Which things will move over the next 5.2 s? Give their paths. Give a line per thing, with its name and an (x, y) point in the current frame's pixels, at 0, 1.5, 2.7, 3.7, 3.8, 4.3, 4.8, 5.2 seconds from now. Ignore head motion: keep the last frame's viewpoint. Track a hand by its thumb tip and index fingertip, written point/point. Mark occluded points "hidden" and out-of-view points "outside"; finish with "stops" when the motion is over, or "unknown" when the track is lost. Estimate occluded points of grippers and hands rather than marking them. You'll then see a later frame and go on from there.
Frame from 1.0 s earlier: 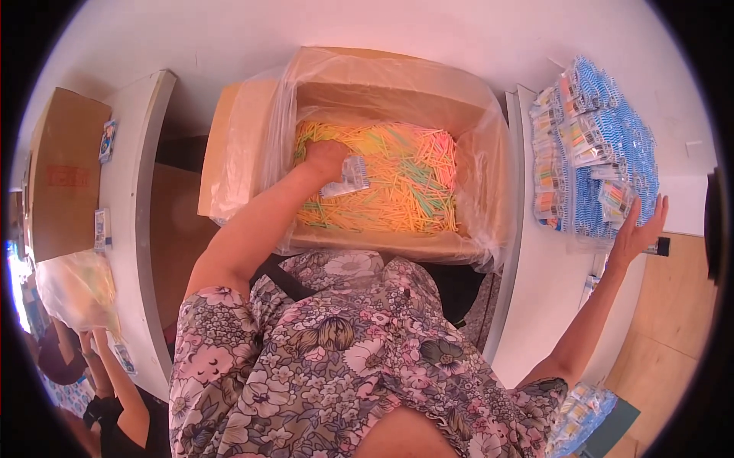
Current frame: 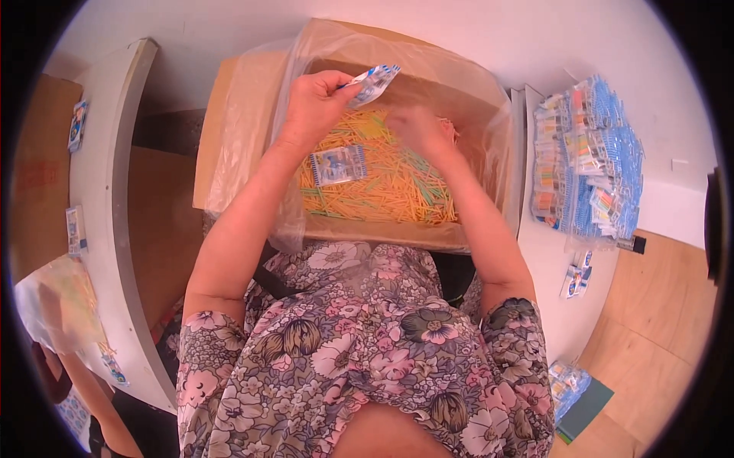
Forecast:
small clear packet with blue and white print: (372, 85) (410, 180) (409, 189) (408, 170) (402, 136) (403, 141) (412, 188) (411, 173)
bunch of yellow plastic sticks: hidden (413, 139) hidden hidden hidden (387, 113) (412, 136) (432, 154)
left hand: (361, 88)/(361, 90) (396, 167)/(398, 165) (395, 177)/(402, 174) (399, 161)/(402, 166) (399, 140)/(406, 143) (402, 139)/(410, 144) (404, 180)/(399, 181) (403, 170)/(402, 173)
right hand: (389, 120)/(392, 121) (426, 144)/(416, 127) (403, 132)/(410, 138) (405, 147)/(400, 113) (408, 147)/(410, 106) (388, 149)/(396, 113) (399, 134)/(411, 140) (422, 139)/(430, 145)

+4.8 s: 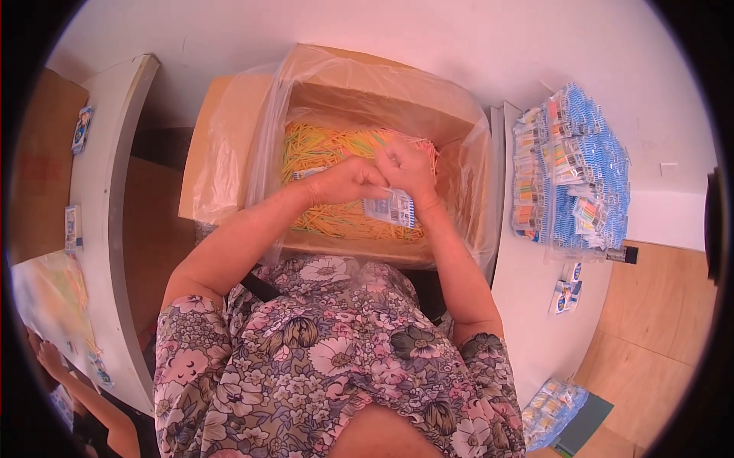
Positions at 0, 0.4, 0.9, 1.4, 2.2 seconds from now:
small clear packet with blue and white print: (390, 206) (389, 191) (390, 178) (391, 173) (555, 284)
bunch of yellow plastic sticks: (389, 155) (408, 172) (430, 195) (492, 237) (548, 282)
left hand: (382, 198)/(378, 199) (382, 189)/(381, 191) (378, 180)/(381, 177) (377, 180)/(385, 176) (312, 181)/(323, 163)
right hand: (378, 154)/(390, 159) (401, 159)/(409, 164) (427, 167)/(431, 181) (406, 144)/(413, 153) (553, 288)/(567, 283)

